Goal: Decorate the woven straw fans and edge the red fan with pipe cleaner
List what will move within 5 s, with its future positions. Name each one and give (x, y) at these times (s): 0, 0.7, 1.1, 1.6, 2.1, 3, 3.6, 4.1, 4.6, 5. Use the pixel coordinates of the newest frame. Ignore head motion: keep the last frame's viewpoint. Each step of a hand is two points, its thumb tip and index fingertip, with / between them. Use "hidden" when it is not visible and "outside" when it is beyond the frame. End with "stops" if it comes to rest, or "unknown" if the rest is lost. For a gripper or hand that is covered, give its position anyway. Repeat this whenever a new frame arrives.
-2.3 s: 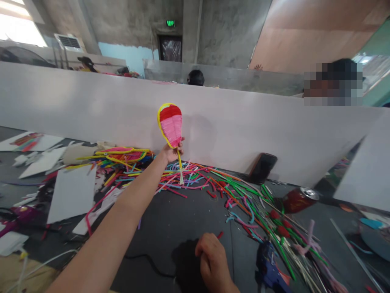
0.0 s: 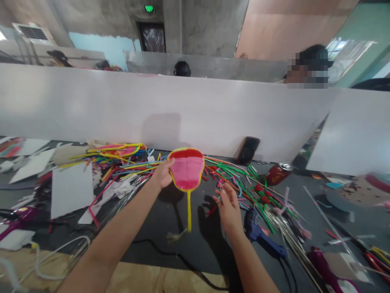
red and pink fan with yellow rim: (186, 169) (158, 123) (160, 121) (161, 126) stops
left hand: (179, 158)/(180, 158) (150, 115)/(148, 115) (152, 113)/(150, 113) (156, 120)/(155, 121) (145, 127)/(138, 123) (190, 218)/(197, 197) (189, 223)/(191, 199) (197, 230)/(202, 209) stops
right hand: (223, 190)/(224, 184) (214, 194)/(215, 189) (213, 195)/(214, 189) (211, 195)/(212, 191) (210, 196)/(211, 192) (201, 205)/(196, 198) (196, 206)/(195, 204) (218, 210)/(215, 198) (270, 238)/(268, 227) (266, 241)/(263, 227)

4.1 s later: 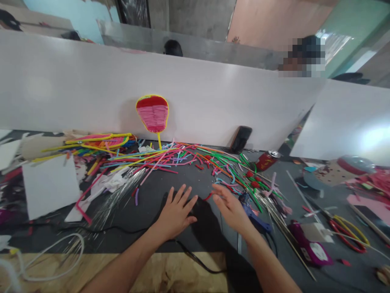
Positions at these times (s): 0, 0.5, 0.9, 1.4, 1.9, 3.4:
blue hot glue gun: (252, 214) (252, 214) (247, 209) (254, 204) (252, 202) (244, 209)
left hand: (194, 217)/(198, 198) (193, 216)/(195, 198) (192, 215)/(195, 198) (193, 215)/(194, 197) (193, 215)/(194, 198) (197, 237)/(200, 227)
right hand: (215, 197)/(212, 186) (260, 217)/(258, 208) (256, 220)/(253, 209) (266, 215)/(260, 204) (259, 210)/(256, 199) (258, 219)/(250, 207)

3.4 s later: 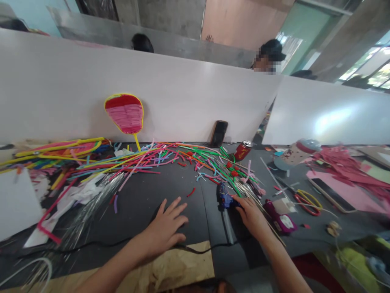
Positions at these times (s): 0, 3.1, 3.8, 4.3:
teal and purple fan with yellow rim: hidden hidden (190, 191) (165, 170)
left hand: (183, 235)/(186, 224) (169, 207)/(171, 192) (173, 200)/(180, 179) (153, 171)/(159, 167)

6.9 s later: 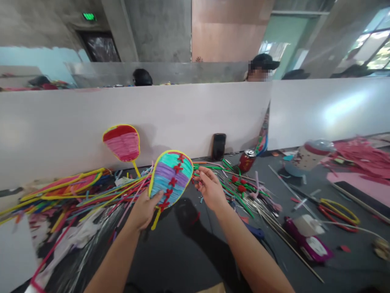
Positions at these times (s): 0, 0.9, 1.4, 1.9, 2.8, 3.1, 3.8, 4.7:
teal and purple fan with yellow rim: (171, 178) (158, 158) (165, 148) (165, 150) (158, 175) stops
blue-rimmed fan with pink handle: (262, 145) (262, 145) (262, 145) (259, 149) hidden (181, 227) (160, 201) (163, 204)
left hand: (165, 189)/(168, 183) (158, 167)/(157, 162) (165, 160)/(163, 158) (161, 166)/(158, 163) (147, 184)/(159, 180) (177, 243)/(179, 231) (161, 226)/(159, 221) (162, 222)/(166, 216)

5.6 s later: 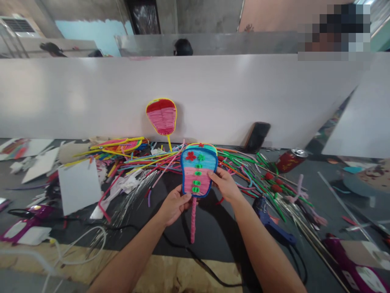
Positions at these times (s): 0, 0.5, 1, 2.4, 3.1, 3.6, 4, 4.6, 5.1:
teal and purple fan with yellow rim: (201, 147) (201, 147) (201, 147) (199, 160) (199, 159) (209, 132) (198, 115) (192, 120) (191, 120)
blue-rimmed fan with pink handle: (198, 171) (199, 169) (198, 169) (149, 177) (179, 186) (181, 184) (185, 190) stops
left hand: (194, 194)/(194, 188) (197, 199)/(197, 196) (195, 196)/(195, 192) (154, 198)/(160, 182) (168, 197)/(170, 195) (169, 196)/(172, 195) (174, 198)/(178, 197) (177, 198)/(179, 194) (177, 197)/(179, 193)

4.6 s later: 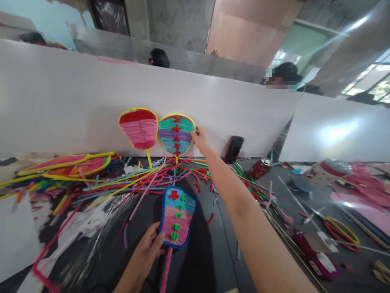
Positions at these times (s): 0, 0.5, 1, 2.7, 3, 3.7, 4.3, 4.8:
blue-rimmed fan with pink handle: (177, 216) (177, 215) (178, 215) (182, 222) (180, 221) (179, 219) (199, 238) (198, 247)
right hand: (190, 130)/(191, 129) (193, 142)/(193, 137) (207, 215)/(196, 220) (217, 227)/(209, 220) (182, 278)/(192, 275) (186, 274)/(196, 283) (216, 213)/(211, 201) (212, 216)/(206, 206)

